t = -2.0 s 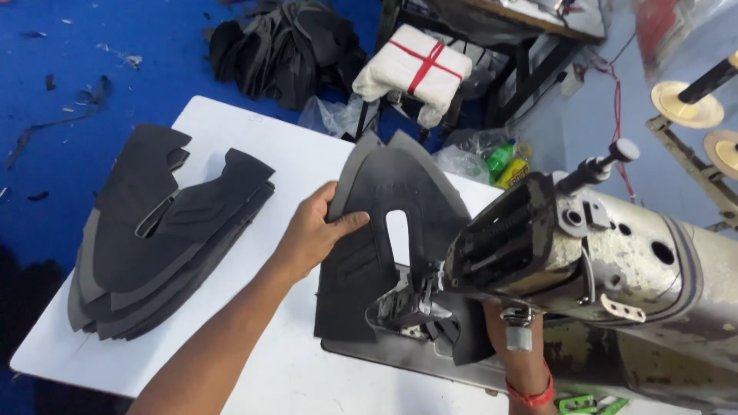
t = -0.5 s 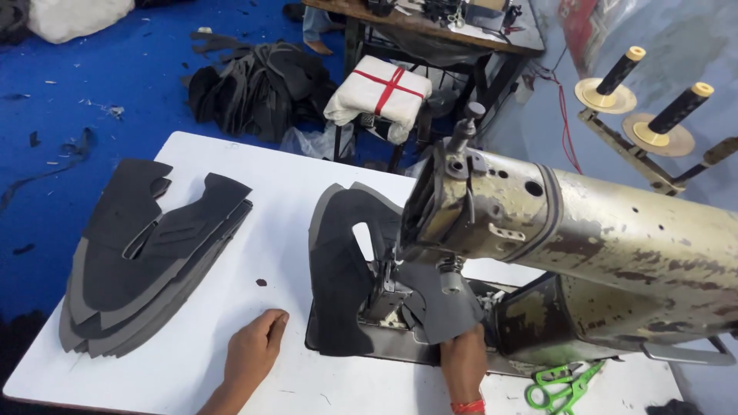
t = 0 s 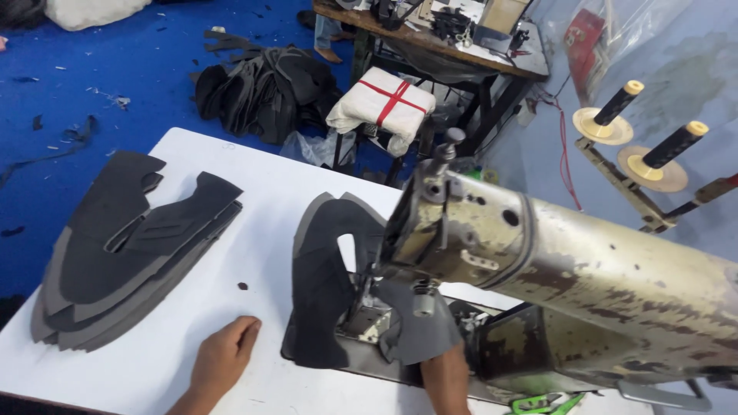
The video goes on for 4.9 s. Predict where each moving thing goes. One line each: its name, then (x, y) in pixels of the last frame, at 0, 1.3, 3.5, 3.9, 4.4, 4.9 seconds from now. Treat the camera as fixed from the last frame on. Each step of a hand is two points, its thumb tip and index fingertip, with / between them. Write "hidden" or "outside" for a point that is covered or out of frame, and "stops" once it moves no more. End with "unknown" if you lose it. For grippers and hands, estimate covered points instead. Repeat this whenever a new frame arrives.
black shoe upper with grey edge: (346, 274) (326, 205) stops
black shoe upper with grey edge: (125, 244) (125, 244) (353, 345) (349, 336) (344, 334) (334, 335)
black U-shaped eyestay strip: hidden hidden hidden hidden (376, 366) (339, 356)
left hand: (258, 326)/(255, 323) outside (314, 304)/(324, 301) (314, 281)/(326, 288) (311, 350)/(328, 343) (313, 362)/(324, 348)
right hand: (429, 349)/(435, 332) (434, 381)/(435, 372) (414, 362)/(427, 346) (424, 350)/(419, 355) (361, 394)/(362, 367) (336, 377)/(333, 343)

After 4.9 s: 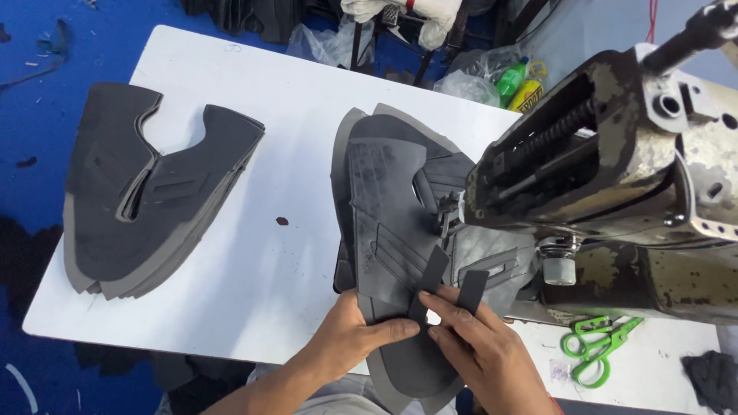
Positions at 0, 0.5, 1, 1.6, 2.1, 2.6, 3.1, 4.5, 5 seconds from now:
black shoe upper with grey edge: (415, 282) (421, 274) (421, 277) (417, 268) (411, 262) (415, 260) (413, 249) (411, 242) (416, 239)
black U-shaped eyestay strip: (438, 314) (439, 306) (439, 307) (431, 278) (428, 263) (431, 256) (434, 245) (429, 248) (435, 243)
left hand: (412, 324)/(415, 303) (417, 322)/(415, 303) (417, 318)/(418, 302) (419, 309)/(419, 294) (411, 303)/(417, 288) (420, 298)/(425, 288) (433, 286)/(438, 282) (423, 278)/(425, 266) (428, 269)/(429, 251)
right hand: (436, 336)/(429, 300) (481, 338)/(497, 330) (457, 332)/(477, 323) (433, 295)/(448, 265) (425, 283)/(424, 260) (433, 272)/(432, 251) (437, 258)/(435, 236) (468, 261)/(455, 231) (465, 261)/(439, 229)

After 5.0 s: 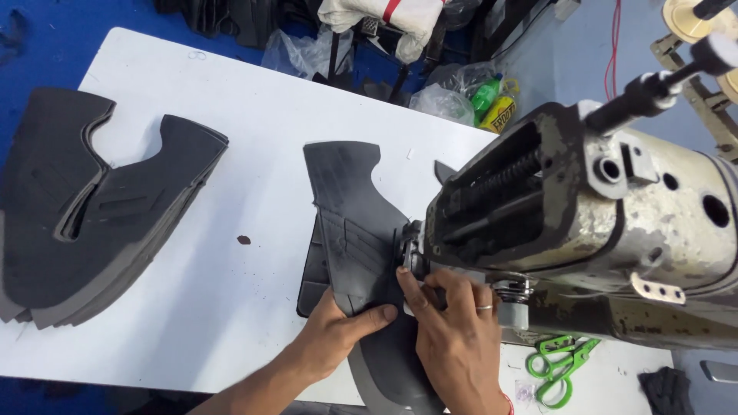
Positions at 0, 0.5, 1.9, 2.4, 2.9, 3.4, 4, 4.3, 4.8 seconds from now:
black shoe upper with grey edge: (383, 271) (390, 247) (403, 257) (399, 254) (404, 305) (385, 300) (392, 299) (387, 293) (390, 282)
black U-shaped eyestay strip: (399, 282) (402, 247) (406, 245) (395, 245) (404, 269) (402, 287) (397, 281) (394, 273) (398, 265)
left hand: (390, 310)/(394, 288) (399, 279)/(403, 265) (411, 220)/(415, 198) (391, 297)/(393, 291) (396, 272)/(375, 260) (407, 240)/(400, 192) (398, 296)/(389, 244) (396, 290)/(388, 234) (395, 256)/(389, 199)
right hand: (428, 303)/(402, 271) (413, 293)/(422, 273) (412, 284)/(434, 261) (419, 296)/(416, 270) (424, 295)/(422, 272) (417, 306)/(416, 281) (407, 311)/(413, 285) (401, 307)/(412, 280) (406, 296)/(415, 274)

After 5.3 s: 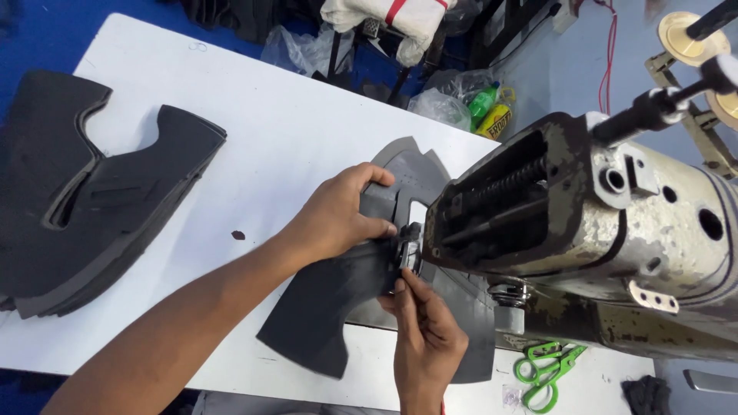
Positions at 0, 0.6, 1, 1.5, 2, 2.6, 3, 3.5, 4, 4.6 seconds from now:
black shoe upper with grey edge: (386, 263) (371, 285) (376, 285) (386, 308) (384, 308) (378, 297) (374, 273) (371, 262) (352, 247) (354, 262)
black U-shaped eyestay strip: (401, 225) (342, 256) (376, 249) (380, 311) (380, 308) (386, 285) (389, 265) (391, 259) (364, 241) (375, 242)
left hand: (392, 231)/(385, 182) (354, 360)/(364, 346) (383, 245)/(389, 231) (395, 279)/(381, 274) (395, 286)/(383, 269) (375, 296)/(342, 295) (376, 285)/(368, 283) (382, 282)/(375, 279) (393, 286)/(379, 280) (382, 284)/(360, 285)
right hand: (401, 291)/(407, 272) (450, 331)/(496, 302) (453, 322)/(503, 292) (382, 361)/(432, 306) (380, 340)/(430, 290) (373, 346)/(425, 290) (380, 320)/(430, 275) (408, 291)/(428, 264) (455, 276)/(438, 255) (399, 326)/(423, 288)

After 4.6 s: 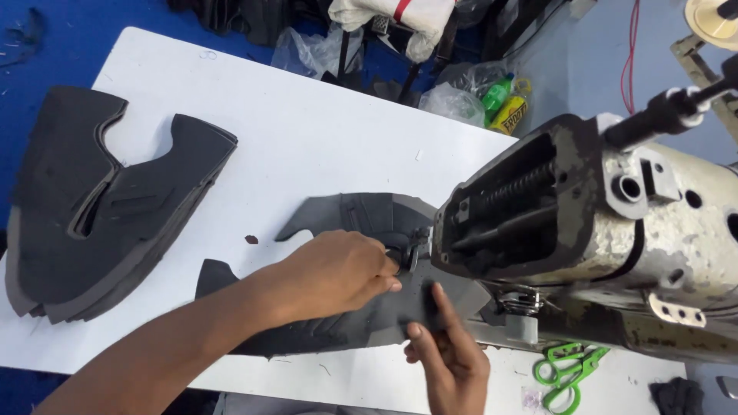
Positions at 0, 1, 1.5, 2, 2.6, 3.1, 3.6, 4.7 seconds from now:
black shoe upper with grey edge: (369, 265) (388, 280) (394, 265) (388, 254) (391, 243) (372, 220) (391, 251) (391, 251)
black U-shaped eyestay strip: (390, 244) (389, 256) (391, 243) (397, 225) (397, 214) (384, 205) (397, 232) (397, 232)
black U-shaped eyestay strip: hidden hidden hidden hidden hidden hidden (527, 319) (517, 347)
left hand: (397, 287)/(375, 288) (404, 300)/(402, 272) (395, 315)/(400, 263) (401, 282)/(414, 246) (405, 273)/(413, 245) (398, 251)/(395, 221) (398, 343)/(403, 344) (408, 380)/(405, 384)
right hand: (416, 328)/(439, 290) (424, 359)/(447, 320) (442, 327)/(461, 290) (451, 290)/(457, 282) (464, 288)/(456, 272) (483, 315)/(484, 303) (537, 327)/(542, 313) (548, 358)/(554, 337)

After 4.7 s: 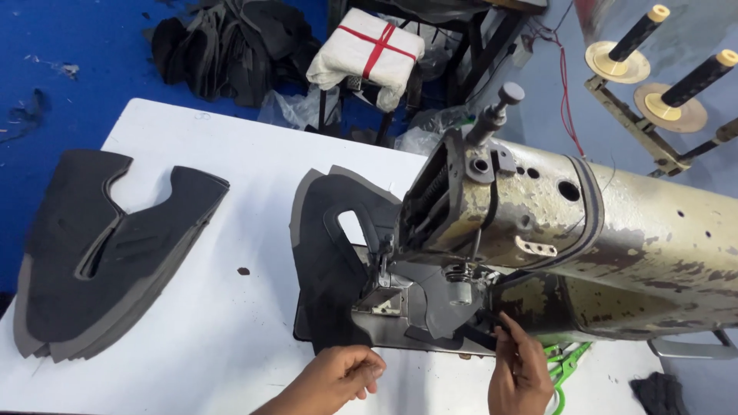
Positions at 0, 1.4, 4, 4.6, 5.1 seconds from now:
black shoe upper with grey edge: (101, 254) (101, 254) (377, 301) (371, 304) (364, 318)
black U-shaped eyestay strip: (475, 332) (357, 384) hidden hidden (430, 379)
left hand: (380, 369)/(380, 376) (373, 369)/(390, 370) (351, 297)/(357, 285) (345, 289)/(352, 282) (349, 354)/(362, 343)
right hand: (502, 337)/(504, 318) outside/(386, 403) unknown

